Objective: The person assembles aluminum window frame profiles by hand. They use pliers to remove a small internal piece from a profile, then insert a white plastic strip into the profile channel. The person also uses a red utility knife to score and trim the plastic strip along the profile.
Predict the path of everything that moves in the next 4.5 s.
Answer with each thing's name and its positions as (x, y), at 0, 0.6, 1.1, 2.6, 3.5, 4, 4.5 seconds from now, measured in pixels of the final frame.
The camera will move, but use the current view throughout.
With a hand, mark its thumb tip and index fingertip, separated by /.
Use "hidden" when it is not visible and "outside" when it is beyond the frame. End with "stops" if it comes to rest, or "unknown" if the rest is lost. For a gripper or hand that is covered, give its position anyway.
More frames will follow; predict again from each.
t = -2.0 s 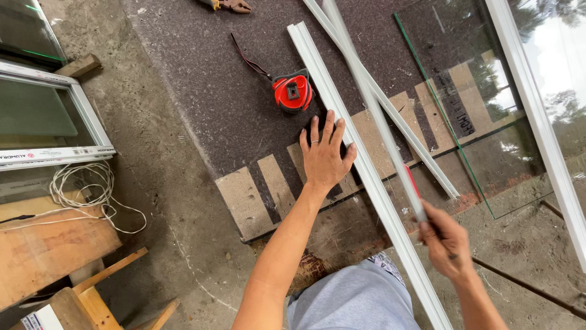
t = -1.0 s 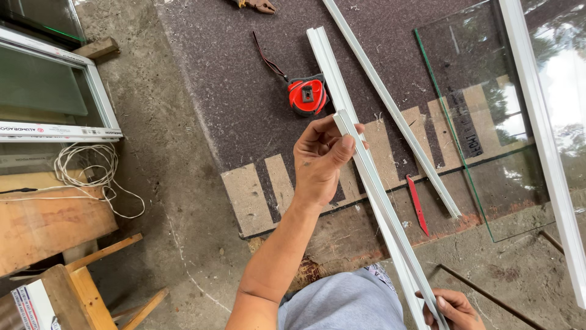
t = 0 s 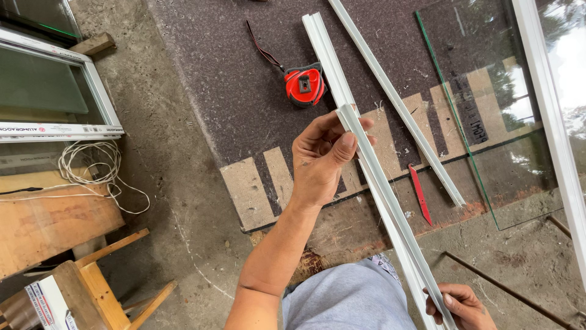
narrow white plastic strip: (396, 218) (386, 207) (410, 183) (128, 82) (205, 133) (224, 162) (167, 254)
rusty pliers with yellow-black handles: outside outside outside outside (350, 269) (373, 229) (363, 251)
left hand: (350, 140)/(353, 115) (339, 126)/(347, 103) (332, 122)/(338, 101) (93, 71)/(120, 67) (194, 133)/(202, 104) (208, 160)/(251, 166) (201, 262)/(250, 236)
right hand: (446, 294)/(432, 290) (442, 294)/(428, 290) (493, 254)/(484, 245) outside (362, 278)/(336, 227) (374, 241)/(389, 219) (372, 253)/(373, 241)

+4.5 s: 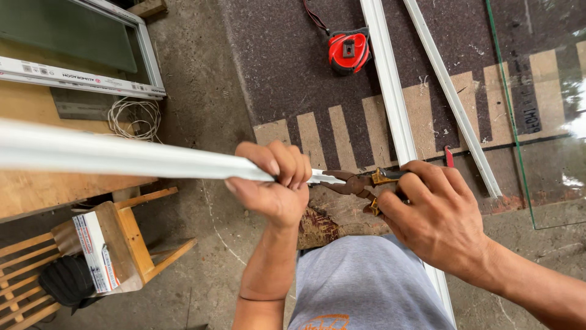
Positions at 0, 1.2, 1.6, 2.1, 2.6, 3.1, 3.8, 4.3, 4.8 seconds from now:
narrow white plastic strip: (197, 164) (171, 166) (174, 198) (168, 138) (149, 90) (235, 64) (189, 68) (247, 56) (215, 99)
rusty pliers with yellow-black handles: (374, 186) (392, 197) (404, 203) (397, 201) (360, 183) (361, 159) (378, 151) (346, 130) (346, 115)
left hand: (224, 177)/(270, 167) (177, 176)/(239, 187) (152, 208)/(226, 214) (235, 160)/(282, 163) (290, 156)/(314, 151) (262, 118)/(293, 102) (222, 114)/(270, 133) (258, 112)/(297, 124) unknown
right hand: (384, 211)/(386, 198) (407, 219)/(398, 206) (407, 232)/(407, 220) (394, 219)/(398, 201) (368, 187)/(372, 174) (370, 170)/(364, 159) (376, 162)/(373, 144) (354, 136)/(371, 111) (373, 108)/(363, 95)

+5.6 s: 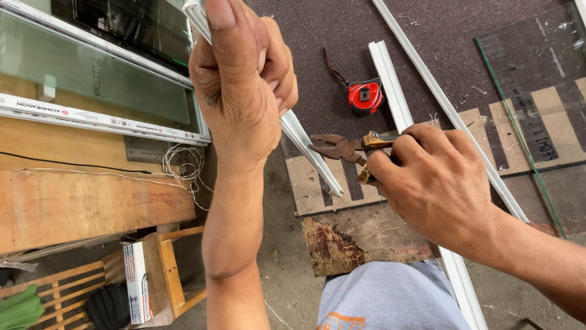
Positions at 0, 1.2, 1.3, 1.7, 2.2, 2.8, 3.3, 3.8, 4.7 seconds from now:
narrow white plastic strip: (282, 115) (301, 90) (301, 88) (310, 99) (268, 96) (242, 132) (225, 174) (220, 202) (244, 136)
rusty pliers with yellow-black handles: (364, 152) (377, 70) (373, 70) (397, 64) (443, 121) (375, 233) (362, 223) (361, 225) (402, 231)
left hand: (225, 35)/(258, 77) (284, 97)/(315, 112) (291, 100)/(320, 115) (296, 116)/(322, 136) (240, 78)/(281, 124) (273, 161)/(303, 176) (266, 190)/(305, 188) (276, 205)/(312, 197) (269, 159)/(306, 170)
right hand: (379, 175)/(384, 165) (385, 110)/(405, 82) (386, 107)/(402, 77) (423, 79)/(423, 60) (428, 145)/(445, 132) (378, 235)/(374, 246) (366, 222)/(361, 235) (368, 220)/(363, 238) (404, 224)/(401, 239)

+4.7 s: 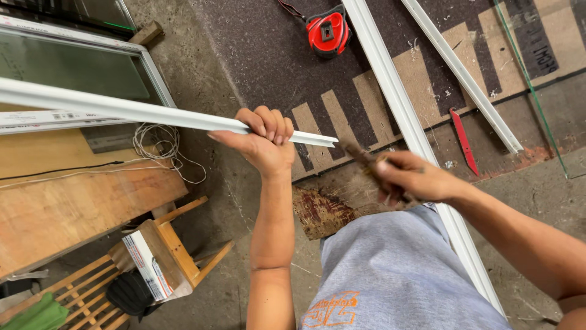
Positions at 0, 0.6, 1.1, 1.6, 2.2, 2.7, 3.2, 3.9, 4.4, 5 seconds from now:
narrow white plastic strip: (169, 116) (301, 55) (360, 90) (438, 89) (433, 74) (436, 132) (414, 152) (404, 159) (405, 173) (398, 174)
wide white aluminum frame profile: (412, 133) (412, 133) (412, 133) (412, 133) (412, 133) (379, 76) (391, 135) (380, 141) (381, 153) (378, 166)
rusty pliers with yellow-black handles: (377, 171) (439, 53) stops
left hand: (210, 135)/(259, 134) (347, 99)/(358, 103) (355, 76)/(358, 57) (445, 16)/(455, 24) (363, 5)/outside outside (373, 113)/(382, 97) (383, 138)/(390, 129) (377, 149)/(381, 134) (382, 175)/(372, 153)
right hand: (380, 161)/(381, 177) (376, 165)/(379, 134) (435, 205)/(417, 200) (458, 122)/(423, 118) (447, 95)/(446, 84) (432, 136)/(438, 119) (422, 159)/(427, 142) (408, 165)/(412, 153) (402, 178)/(402, 165) (387, 179)/(382, 162)

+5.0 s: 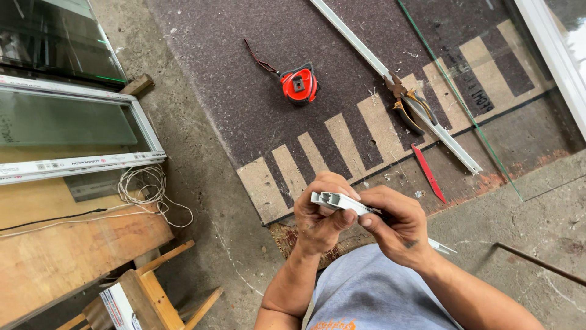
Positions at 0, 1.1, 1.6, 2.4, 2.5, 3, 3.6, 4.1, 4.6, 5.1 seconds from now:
narrow white plastic strip: (371, 213) (369, 217) (373, 215) (402, 225) (402, 223) (403, 226) (398, 223) (397, 225) (390, 224) (397, 226)
wide white aluminum frame profile: (353, 205) (351, 211) (351, 208) (362, 211) (362, 210) (363, 215) (358, 215) (354, 214) (344, 213) (347, 210)
left hand: (354, 216)/(345, 195) (348, 218)/(340, 199) (346, 214)/(337, 198) (315, 202)/(307, 186) (315, 198)/(305, 184) (341, 211)/(328, 195) (337, 215)/(327, 200) (331, 213)/(324, 192) (319, 211)/(313, 197) (338, 212)/(330, 196)
right hand: (361, 218)/(356, 201) (355, 220)/(354, 213) (351, 214)/(356, 211) (349, 212)/(350, 200) (349, 209)/(350, 200) (344, 208)/(347, 200) (342, 215)/(347, 203) (334, 208)/(340, 202) (342, 215)/(344, 204) (341, 208)/(344, 201)

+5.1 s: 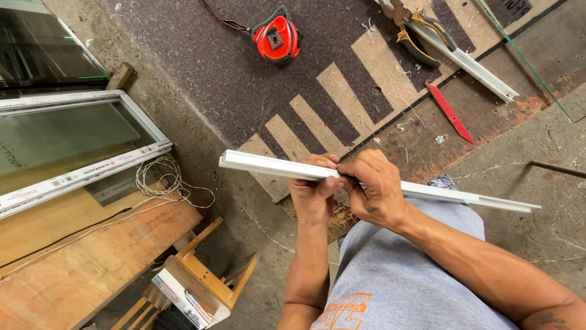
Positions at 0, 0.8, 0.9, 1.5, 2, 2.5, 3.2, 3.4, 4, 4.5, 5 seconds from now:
narrow white plastic strip: (403, 188) (405, 176) (405, 175) (401, 160) (414, 154) (414, 153) (399, 160) (400, 160) (411, 167) (393, 164) (384, 164)
wide white aluminum frame profile: (348, 178) (337, 175) (333, 172) (321, 174) (320, 178) (315, 167) (305, 169) (302, 169) (305, 175) (275, 169) (293, 163)
left hand: (334, 184)/(324, 168) (304, 184)/(296, 169) (301, 181)/(293, 167) (315, 187)/(307, 172) (323, 194)/(312, 177) (315, 179)/(306, 163) (322, 183)/(310, 162) (332, 180)/(324, 160) (331, 185)/(328, 168) (297, 175)/(292, 161) (209, 174)/(211, 154)
right hand: (339, 177)/(340, 171) (339, 176)/(339, 170) (337, 173)/(338, 168) (333, 187)/(333, 161) (346, 174)/(345, 165) (355, 168)/(355, 150) (348, 165)/(353, 160) (339, 165)/(345, 159) (341, 175)/(341, 164) (357, 177)/(357, 155) (371, 159)/(367, 151)

